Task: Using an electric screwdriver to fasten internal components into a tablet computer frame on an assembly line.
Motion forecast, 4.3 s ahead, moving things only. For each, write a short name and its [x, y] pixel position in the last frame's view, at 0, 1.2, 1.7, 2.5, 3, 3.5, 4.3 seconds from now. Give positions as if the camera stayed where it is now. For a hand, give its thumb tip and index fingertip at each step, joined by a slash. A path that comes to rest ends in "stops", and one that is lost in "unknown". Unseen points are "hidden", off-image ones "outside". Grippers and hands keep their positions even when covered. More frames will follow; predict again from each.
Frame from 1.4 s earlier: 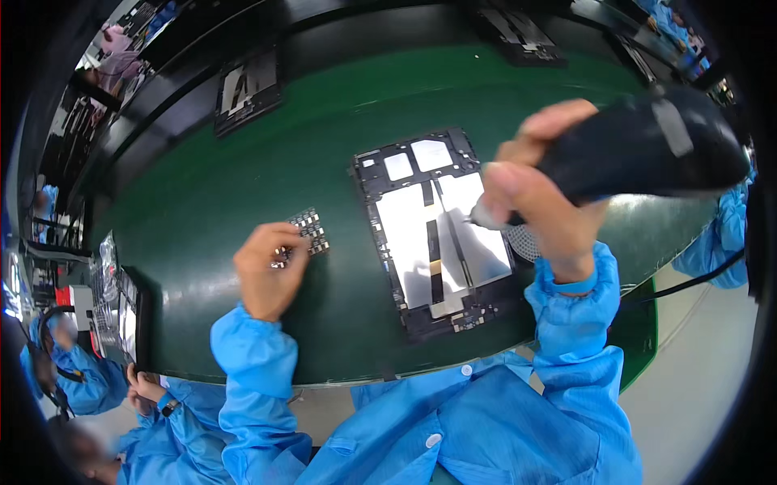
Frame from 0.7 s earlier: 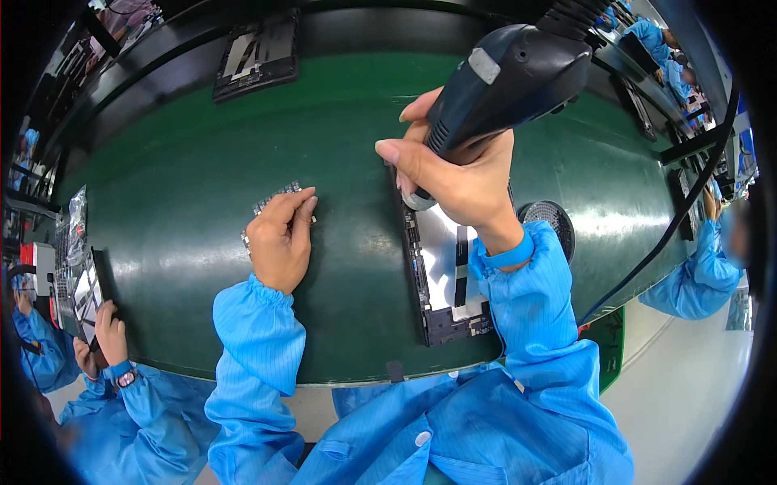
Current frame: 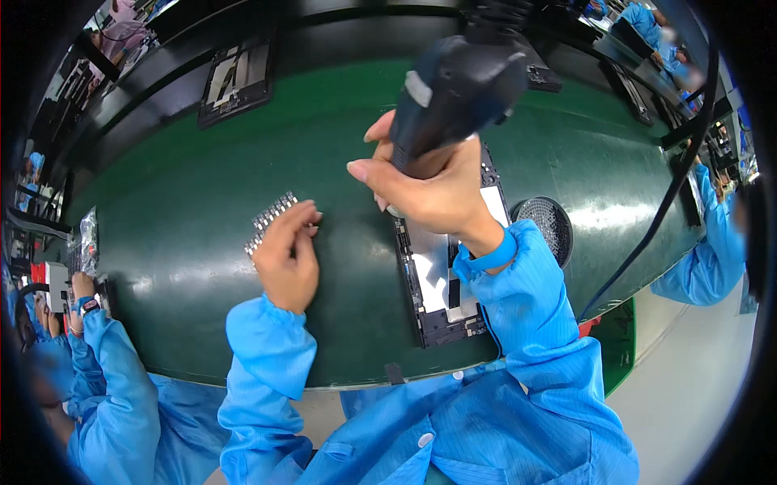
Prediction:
black electric screwdriver: [449, 103] [511, 167] [523, 165] [637, 177] [624, 171] [626, 184] [568, 137]
open black tablet frame: hidden [222, 84] [218, 74] [443, 246] [450, 231] [458, 241] [458, 241]
left hand: [300, 226]/[310, 208] [188, 146]/[198, 114] [156, 99]/[156, 80] [417, 342]/[444, 324] [442, 346]/[461, 312] [401, 271]/[411, 263] [401, 212]/[396, 209]
right hand: [358, 171]/[384, 166] [503, 202]/[492, 181] [539, 189]/[507, 196] [651, 192]/[601, 165] [635, 185]/[590, 162] [639, 199]/[587, 162] [617, 176]/[470, 126]

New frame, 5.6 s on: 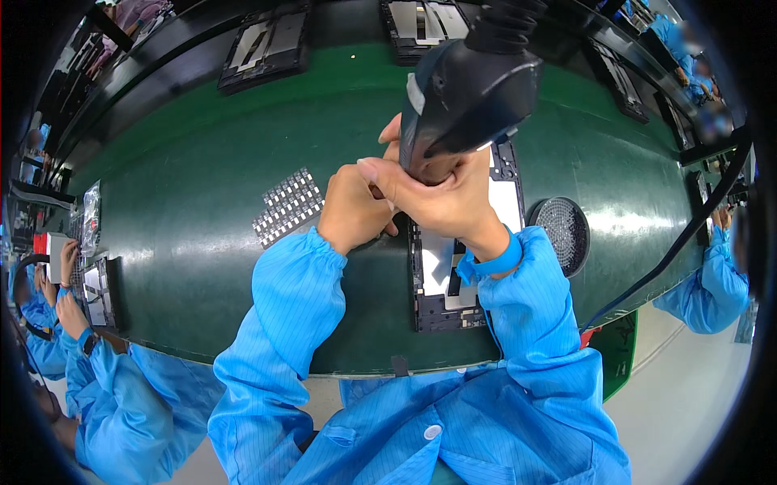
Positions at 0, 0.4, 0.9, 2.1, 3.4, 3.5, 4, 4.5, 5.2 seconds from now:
black electric screwdriver: [461, 103] [627, 122] [659, 208] [666, 188] [503, 88] [498, 94] [620, 123] [577, 206] [521, 189]
open black tablet frame: [464, 236] [464, 236] [464, 236] [464, 236] [464, 236] [464, 236] [464, 236] [439, 71] [502, 33]
open black tablet frame: [266, 47] [266, 47] [266, 47] [266, 47] [266, 47] [266, 47] [266, 47] [266, 47] [210, 67]
panel of small circuit boards: [288, 207] [298, 211] [310, 216] stops
left hand: [397, 193]/[401, 189] [347, 188]/[333, 174] [297, 214]/[287, 196] [406, 256]/[410, 250] [390, 232]/[402, 223] [389, 234]/[403, 224] [444, 295]/[453, 268] [430, 131]/[432, 106] [242, 80]/[247, 70]
right hand: [363, 178]/[385, 140] [489, 171]/[523, 82] [602, 196]/[617, 189] [569, 184]/[597, 145] [396, 143]/[416, 125] [391, 154]/[413, 141] [494, 131]/[526, 96] [532, 237]/[521, 187] [510, 255]/[496, 206]

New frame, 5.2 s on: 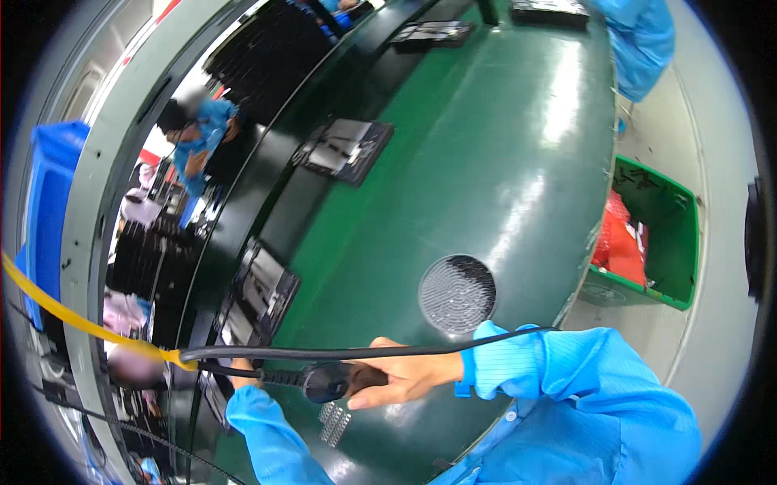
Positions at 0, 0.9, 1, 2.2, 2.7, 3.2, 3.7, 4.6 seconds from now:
black electric screwdriver: [338, 381] [400, 212] [405, 208] [403, 227] [358, 321] [270, 357] [269, 360] [267, 364]
open black tablet frame: [221, 390] [361, 385] [367, 378] [392, 372] stops
left hand: [243, 383]/[239, 375] [387, 443]/[368, 427] [403, 441]/[382, 424] [372, 425]/[367, 421] [355, 388]/[353, 386] [351, 380]/[347, 380] stops
right hand: [352, 428]/[339, 401] [367, 305]/[378, 274] [370, 298]/[381, 268] [375, 291]/[378, 264] [341, 364]/[329, 333] [287, 411]/[273, 391] stops

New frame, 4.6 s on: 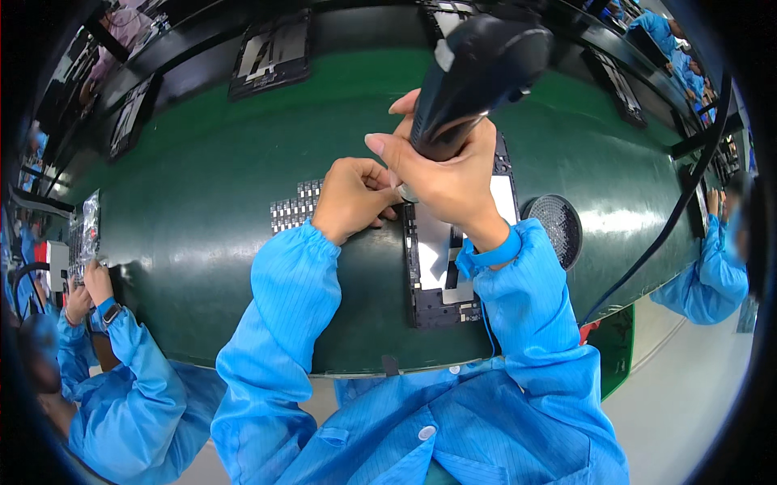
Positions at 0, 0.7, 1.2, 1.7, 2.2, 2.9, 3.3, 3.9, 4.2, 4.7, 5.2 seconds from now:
black electric screwdriver: [471, 85] [648, 200] [629, 191] [644, 172] [484, 63] [470, 74] [497, 92] [612, 175] [614, 202] [602, 199] [637, 211]
open black tablet frame: [455, 236] [455, 236] [455, 236] [455, 236] [455, 236] [455, 236] [455, 236] [455, 236] [455, 236] [455, 236] [448, 167]
panel of small circuit boards: [296, 207] [312, 224] [314, 217] [334, 217] [327, 200] [330, 201] [332, 205] [318, 204] stops
left hand: [402, 191]/[396, 191] [305, 216]/[299, 198] [304, 208]/[296, 194] [319, 205]/[318, 196] [323, 192]/[328, 182] [318, 193]/[326, 177] [316, 199]/[326, 180] [503, 410]/[537, 313] [524, 389]/[548, 319] [526, 355]/[549, 305] [415, 258]/[440, 222]
right hand: [381, 143]/[401, 111] [581, 192]/[600, 182] [568, 194]/[584, 182] [545, 168]/[568, 136] [380, 118]/[401, 86] [370, 133]/[388, 107] [397, 127]/[419, 102] [563, 156]/[582, 126] [577, 182]/[593, 152] [590, 174]/[600, 148] [546, 210]/[581, 176]

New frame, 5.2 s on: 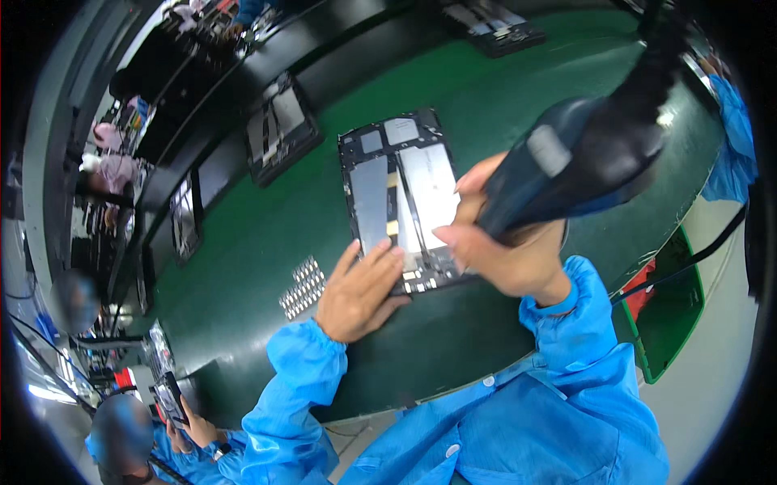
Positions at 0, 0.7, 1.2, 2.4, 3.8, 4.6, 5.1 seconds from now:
black electric screwdriver: [565, 170] [392, 253] [430, 204] [564, 120] [354, 159] [348, 165] [334, 174]
open black tablet frame: [407, 200] [309, 114] stops
open black tablet frame: [282, 127] [235, 153] [241, 146] [440, 250] [428, 265] stops
left hand: [401, 300]/[403, 264] [246, 185]/[245, 173] [202, 188]/[195, 163] [437, 350]/[439, 344] [372, 255]/[369, 254] stops
right hand: [441, 237]/[461, 181] [400, 286]/[395, 200] [422, 248]/[433, 218] [493, 166]/[511, 144] [309, 249]/[302, 211] [306, 243]/[302, 211] [305, 248]/[298, 221]

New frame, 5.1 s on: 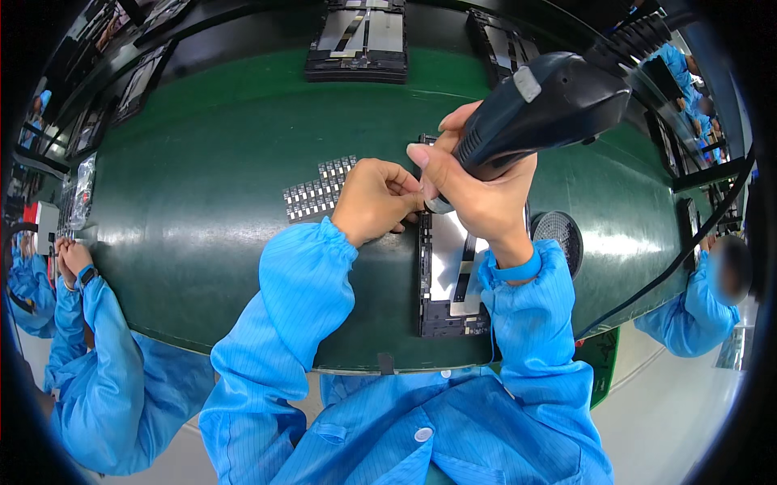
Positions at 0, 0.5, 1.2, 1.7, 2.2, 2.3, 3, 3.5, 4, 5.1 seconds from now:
black electric screwdriver: [532, 119] [546, 120] [649, 226] [645, 223] [634, 213] [631, 210] [526, 82] [515, 85] [527, 105] [520, 244]
open black tablet frame: [464, 242] [464, 242] [464, 242] [464, 242] [464, 242] [464, 242] [464, 242] [464, 242] [464, 242] [518, 117]
panel of small circuit boards: [316, 190] [316, 190] [335, 196] [338, 213] [339, 208] [336, 210] [356, 185] [354, 186] [360, 188] hidden
left hand: [422, 199]/[417, 198] [420, 201]/[414, 199] [326, 208]/[318, 176] [332, 204]/[324, 181] [331, 194]/[327, 178] [330, 196]/[325, 181] [369, 191]/[370, 181] [372, 188]/[373, 179] [358, 181]/[363, 172] [479, 157]/[491, 131]
right hand: [419, 152]/[441, 122] [440, 140]/[466, 105] [593, 208]/[608, 203] [582, 209]/[604, 200] [574, 205]/[595, 195] [571, 205]/[592, 194] [417, 123]/[442, 93] [409, 132]/[432, 103] [422, 133]/[448, 109] [537, 265]/[475, 266]

